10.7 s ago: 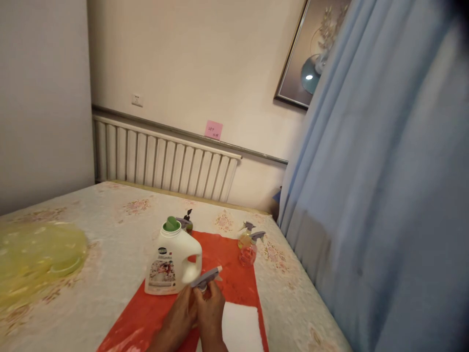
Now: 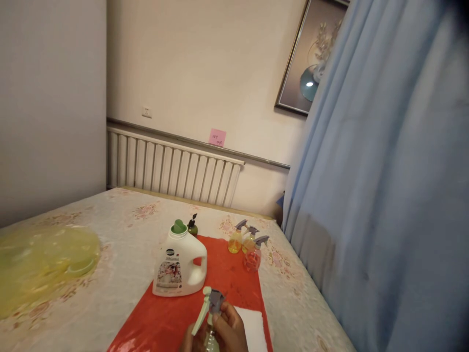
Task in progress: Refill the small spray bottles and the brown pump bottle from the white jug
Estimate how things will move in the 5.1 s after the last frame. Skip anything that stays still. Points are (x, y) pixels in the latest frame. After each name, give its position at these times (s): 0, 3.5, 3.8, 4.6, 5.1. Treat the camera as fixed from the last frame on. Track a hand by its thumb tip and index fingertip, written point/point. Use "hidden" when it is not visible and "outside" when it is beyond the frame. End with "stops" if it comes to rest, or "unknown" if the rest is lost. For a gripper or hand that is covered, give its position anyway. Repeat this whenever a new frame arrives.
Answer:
grey and pale green spray head with tube: (213, 302) (249, 250) (242, 248) (231, 256) (217, 278)
right hand: (214, 313)/(212, 307) (243, 250)/(248, 249) (234, 250)/(241, 247) (233, 259)/(232, 253) (223, 280)/(219, 277)

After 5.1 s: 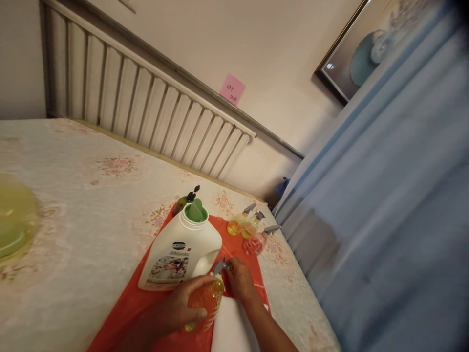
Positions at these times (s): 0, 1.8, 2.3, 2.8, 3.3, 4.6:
white detergent jug: (180, 251) (190, 214) (251, 246) (278, 299) (286, 309) (296, 313)
ribbed yellow spray bottle body: (205, 303) (201, 305) (196, 302) (198, 300) stops
right hand: (229, 271)/(226, 267) (212, 218)/(216, 213) (266, 235)/(269, 233) (286, 280)/(279, 261) (299, 285)/(281, 265) (297, 297)/(280, 280)

